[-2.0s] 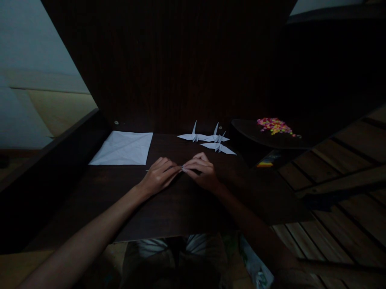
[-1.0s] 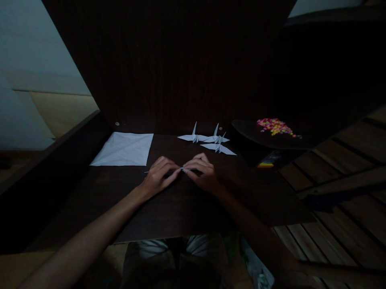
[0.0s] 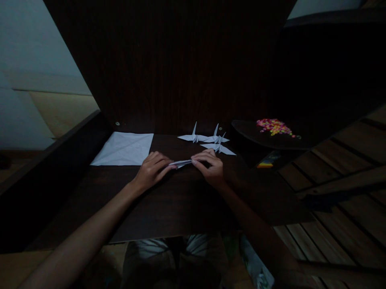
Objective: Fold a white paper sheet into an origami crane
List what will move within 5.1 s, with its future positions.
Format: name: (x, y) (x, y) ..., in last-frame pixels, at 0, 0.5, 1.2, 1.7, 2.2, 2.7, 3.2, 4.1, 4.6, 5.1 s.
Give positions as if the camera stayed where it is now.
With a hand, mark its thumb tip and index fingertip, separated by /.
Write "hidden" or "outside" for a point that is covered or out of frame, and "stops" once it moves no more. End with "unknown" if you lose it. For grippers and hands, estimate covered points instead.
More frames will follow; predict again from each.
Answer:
left hand: (174, 169)/(175, 164) (174, 168)/(176, 165) (173, 168)/(175, 164) (175, 170)/(177, 167) (173, 170)/(179, 167) (174, 165)/(168, 147) (181, 168)/(181, 165) (182, 170)/(176, 159) (180, 168)/(172, 154) (179, 164)/(175, 171)
right hand: (194, 161)/(192, 162) (189, 167)/(189, 164) (191, 165)/(188, 163) (188, 166)/(186, 167) (186, 168)/(185, 166) (192, 161)/(192, 163) (186, 164)/(188, 163) (185, 165)/(185, 169) (184, 167)/(184, 165) (180, 172)/(183, 164)

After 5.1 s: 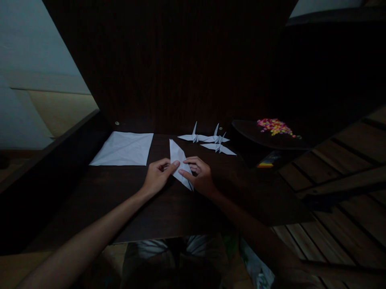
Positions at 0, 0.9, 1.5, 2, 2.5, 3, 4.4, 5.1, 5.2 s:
left hand: (179, 164)/(175, 171) (175, 162)/(172, 161) (176, 164)/(174, 164) (176, 164)/(175, 164) (176, 166)/(174, 166) (176, 164)/(175, 165) (170, 156)/(168, 158) (181, 165)/(179, 168) (181, 166)/(180, 167)

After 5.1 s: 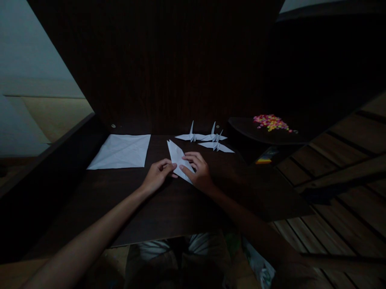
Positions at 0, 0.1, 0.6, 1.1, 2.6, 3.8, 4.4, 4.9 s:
partly folded white paper: (180, 162) (180, 162) (178, 158) (181, 161) (172, 167) (174, 170) (174, 171) (173, 163)
left hand: (179, 165)/(177, 168) (179, 166)/(178, 167) (175, 165)/(180, 161) (171, 160)/(180, 162) (173, 165)/(172, 169) (175, 166)/(175, 165) (174, 164)/(170, 172) (178, 166)/(173, 159)
right hand: (182, 168)/(182, 160) (183, 167)/(183, 160) (183, 166)/(178, 158) (184, 166)/(180, 163) (182, 174)/(175, 165) (179, 173)/(177, 166) (179, 172)/(178, 167) (185, 164)/(185, 162)

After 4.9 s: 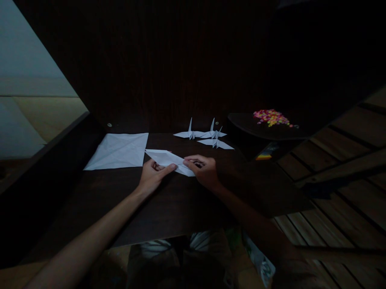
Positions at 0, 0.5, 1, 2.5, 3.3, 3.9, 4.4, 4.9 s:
partly folded white paper: (172, 162) (170, 163) (166, 163) (179, 171) (178, 174) (177, 167) (176, 166) (176, 164)
left hand: (176, 165)/(171, 157) (176, 167)/(172, 163) (172, 163)/(168, 163) (182, 172)/(181, 167) (183, 175)/(182, 173) (176, 163)/(179, 166) (175, 164)/(168, 156) (176, 168)/(175, 162)
right hand: (184, 162)/(183, 160) (181, 165)/(181, 163) (182, 165)/(182, 165) (182, 162)/(183, 162) (185, 160)/(186, 168) (178, 168)/(181, 166) (180, 165)/(184, 158) (180, 167)/(183, 160)

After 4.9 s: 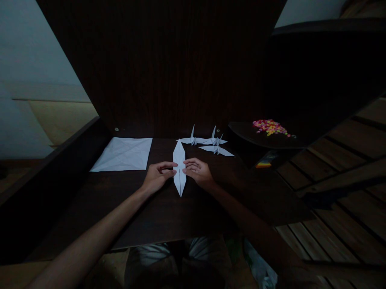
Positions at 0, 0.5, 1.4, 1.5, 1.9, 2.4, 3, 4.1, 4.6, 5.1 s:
left hand: (179, 172)/(177, 166) (178, 172)/(178, 163) (176, 171)/(176, 164) (177, 171)/(176, 163) (178, 169)/(176, 167) (179, 169)/(177, 172) (178, 167)/(177, 173) (178, 166)/(178, 176) (178, 167)/(174, 162) (178, 169)/(176, 166)
right hand: (183, 171)/(185, 164) (185, 169)/(187, 162) (182, 172)/(183, 164) (182, 171)/(185, 163) (185, 169)/(187, 161) (185, 170)/(188, 156) (186, 167)/(192, 159) (187, 166)/(193, 165) (187, 167)/(189, 162) (186, 167)/(188, 162)

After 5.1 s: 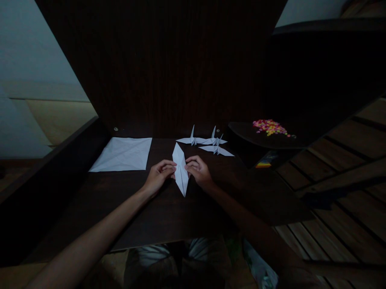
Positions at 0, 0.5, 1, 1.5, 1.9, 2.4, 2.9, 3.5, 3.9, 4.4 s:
left hand: (177, 169)/(175, 166) (177, 172)/(177, 165) (179, 175)/(178, 166) (178, 173)/(177, 165) (177, 174)/(176, 166) (179, 173)/(178, 165) (180, 173)/(179, 164) (179, 171)/(175, 162) (179, 173)/(173, 157) (179, 173)/(170, 163)

